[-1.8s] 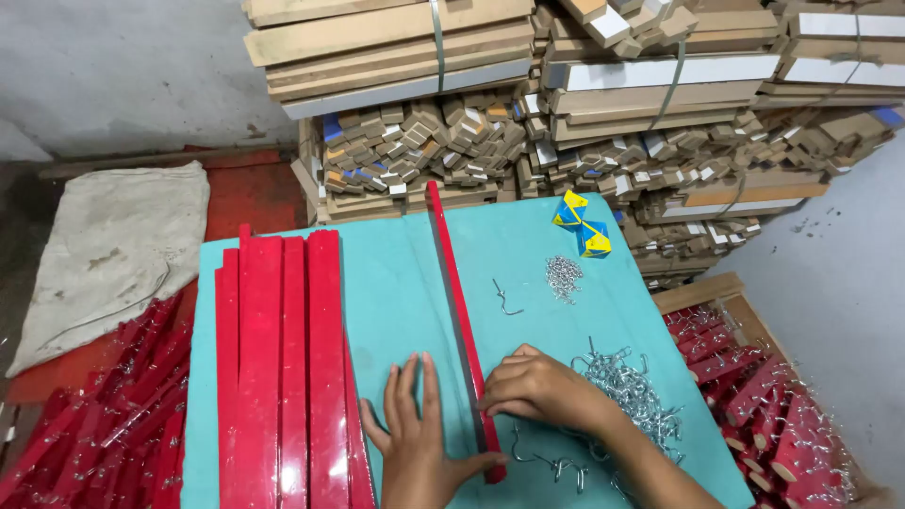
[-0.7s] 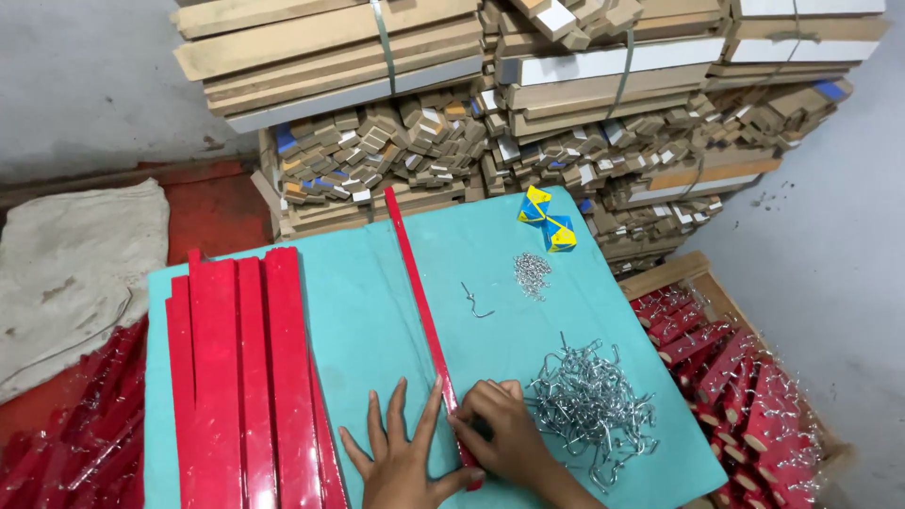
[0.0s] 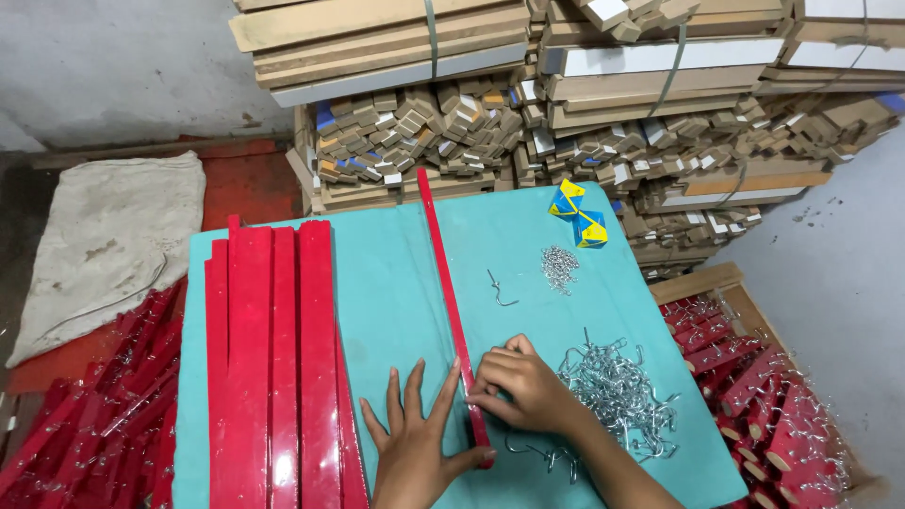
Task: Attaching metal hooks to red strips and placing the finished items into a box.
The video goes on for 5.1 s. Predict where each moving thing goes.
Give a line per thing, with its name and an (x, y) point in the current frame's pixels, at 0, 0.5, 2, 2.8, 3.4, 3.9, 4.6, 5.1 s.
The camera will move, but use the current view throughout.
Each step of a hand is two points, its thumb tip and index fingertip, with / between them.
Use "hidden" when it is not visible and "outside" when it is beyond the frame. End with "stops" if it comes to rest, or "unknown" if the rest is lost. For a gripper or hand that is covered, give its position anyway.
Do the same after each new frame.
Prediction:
red strip: (455, 318) (450, 320) (436, 317) stops
metal hook: (499, 290) (499, 290) (492, 414) (474, 439) hidden hidden outside outside
metal hook: hidden hidden hidden hidden hidden hidden (504, 400) (460, 364)
left hand: (497, 452)/(458, 367) (496, 455)/(454, 369) (482, 487)/(437, 376) (483, 480)/(437, 376) (476, 477)/(438, 376) (471, 474)/(432, 376) (491, 486)/(456, 380) (497, 487)/(442, 379)
right hand: (463, 399)/(483, 396) (474, 402)/(463, 402) (503, 431)/(512, 425) (490, 443)/(475, 443) (468, 455)/(479, 460) (463, 448)/(453, 447) (503, 399)/(520, 399) (459, 349)/(472, 368)

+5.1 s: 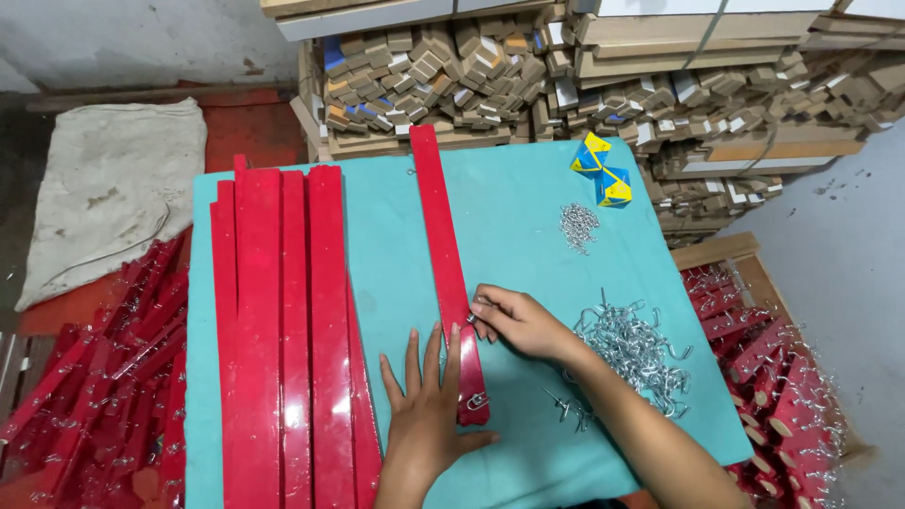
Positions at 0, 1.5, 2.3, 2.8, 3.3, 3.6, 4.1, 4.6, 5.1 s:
red strip: (448, 273) (447, 276) (458, 319) stops
metal hook: (471, 320) (462, 324) (482, 381) stops
metal hook: hidden hidden hidden hidden (495, 290) (473, 289) stops
left hand: (501, 440)/(454, 333) (504, 442)/(448, 336) (503, 496)/(446, 331) (497, 489)/(470, 340) (496, 487)/(470, 336) (504, 483)/(463, 335) stops
right hand: (472, 304)/(484, 324) (463, 320)/(472, 338) (474, 396)/(490, 402) (573, 359)/(571, 348) (496, 284)/(506, 278) (478, 279)/(468, 285) (487, 283)/(475, 289) stops

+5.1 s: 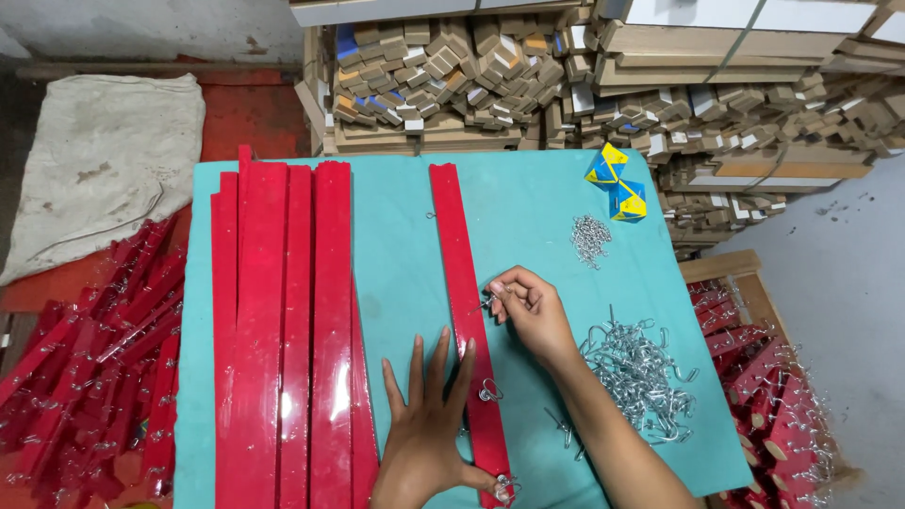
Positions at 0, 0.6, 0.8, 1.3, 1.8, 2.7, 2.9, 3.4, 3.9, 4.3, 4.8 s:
metal hook: (489, 298) (488, 297) (489, 297) (469, 304) (467, 307) stops
metal hook: hidden hidden hidden hidden hidden (574, 368) (564, 353) (497, 382) (471, 347) (483, 258) (472, 225)
left hand: (504, 497)/(470, 348) (504, 496)/(470, 347) (507, 497)/(469, 347) (503, 494)/(467, 348) (503, 489)/(470, 354) (503, 496)/(477, 341) outside/(471, 342) (482, 394)/(491, 370) (439, 372)/(452, 373) (478, 376)/(452, 333) (506, 404)/(474, 342)
right hand: (493, 284)/(487, 291) (493, 285)/(487, 293) (492, 286)/(489, 296) (476, 302)/(478, 313) (479, 304)/(470, 308) (562, 374)/(565, 374) (576, 350)/(570, 355) (493, 398)/(514, 394) (454, 372)/(491, 377) (486, 238)/(496, 275) (473, 210)/(483, 239)

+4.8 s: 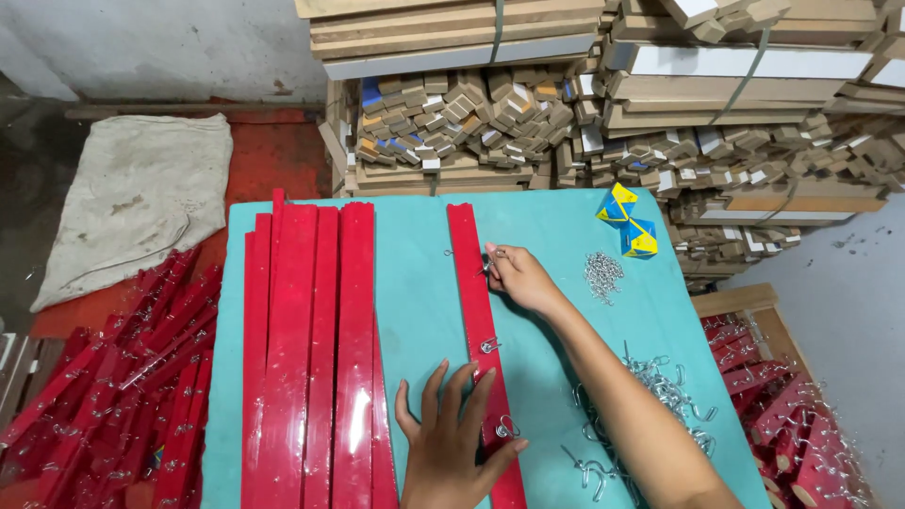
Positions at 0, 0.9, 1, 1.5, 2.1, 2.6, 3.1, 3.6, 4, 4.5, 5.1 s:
metal hook: (489, 262) (475, 248) (473, 252) (480, 265) stops
metal hook: hidden hidden hidden hidden hidden (581, 387) (542, 321) (499, 219) (480, 207) (480, 213) (473, 201)
metal hook: hidden hidden hidden hidden hidden hidden (530, 338) (497, 301) stops
left hand: (525, 438)/(493, 376) (536, 457)/(499, 381) (537, 457)/(502, 383) (539, 460)/(502, 386) (527, 458)/(505, 392) (533, 464)/(509, 383) (529, 460)/(511, 384) (533, 469)/(510, 382) stops
right hand: (490, 246)/(499, 274) (472, 248)/(474, 266) (467, 244)/(482, 271) (467, 257)/(463, 262) (478, 261)/(474, 261) (589, 401)/(585, 377) (539, 309)/(542, 320) (500, 207)/(496, 217) (484, 197)/(485, 206) (485, 201)/(487, 208) (472, 195)/(472, 206)

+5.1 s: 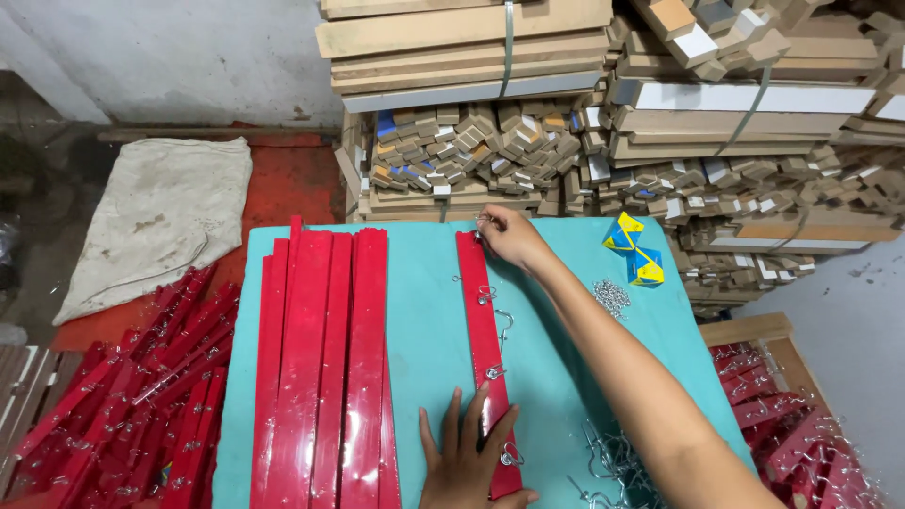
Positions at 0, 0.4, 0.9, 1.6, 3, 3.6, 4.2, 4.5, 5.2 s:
red strip: (488, 375) (489, 381) (489, 384) (485, 369) (696, 415) (842, 439) (789, 412) (774, 421) (797, 412)
metal hook: (482, 226) (478, 236) (482, 234) (482, 210) (770, 295) (770, 295) hidden hidden hidden
left hand: (543, 497)/(515, 406) (541, 494)/(519, 407) (529, 484)/(518, 403) (503, 473)/(496, 400) outside/(688, 457) (767, 470)/(767, 428) (760, 446)/(749, 412) (753, 461)/(736, 429) (782, 430)/(768, 393)
right hand: (482, 221)/(481, 232) (478, 230)/(480, 242) (473, 231)/(479, 239) (475, 176)/(489, 209) (737, 360)/(746, 313) (894, 419)/outside (818, 408)/(831, 403) (800, 430)/(795, 408) (834, 413)/(820, 391)

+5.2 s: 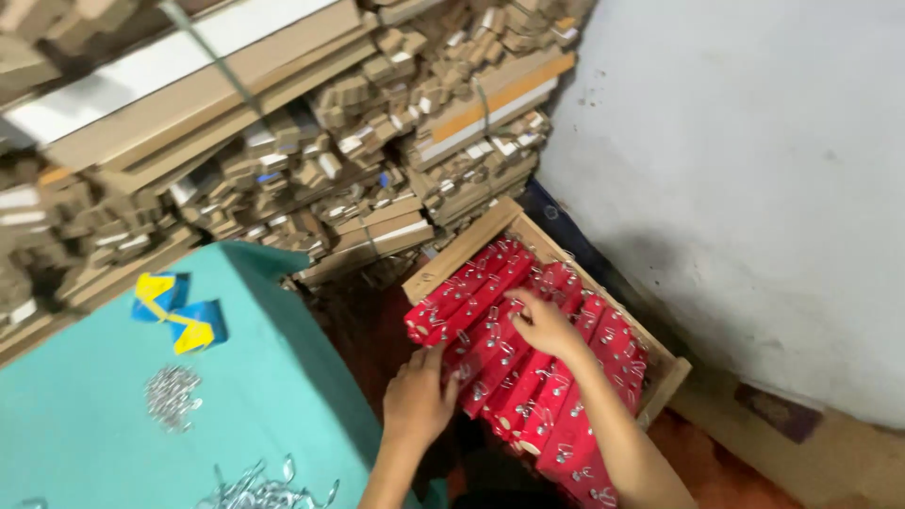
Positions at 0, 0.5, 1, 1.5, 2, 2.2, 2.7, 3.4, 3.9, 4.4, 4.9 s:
left hand: (455, 379)/(440, 343) outside outside outside outside outside outside outside outside stops
right hand: (514, 317)/(503, 297) outside outside outside outside outside (217, 370)/(209, 365) (2, 459)/outside outside outside outside

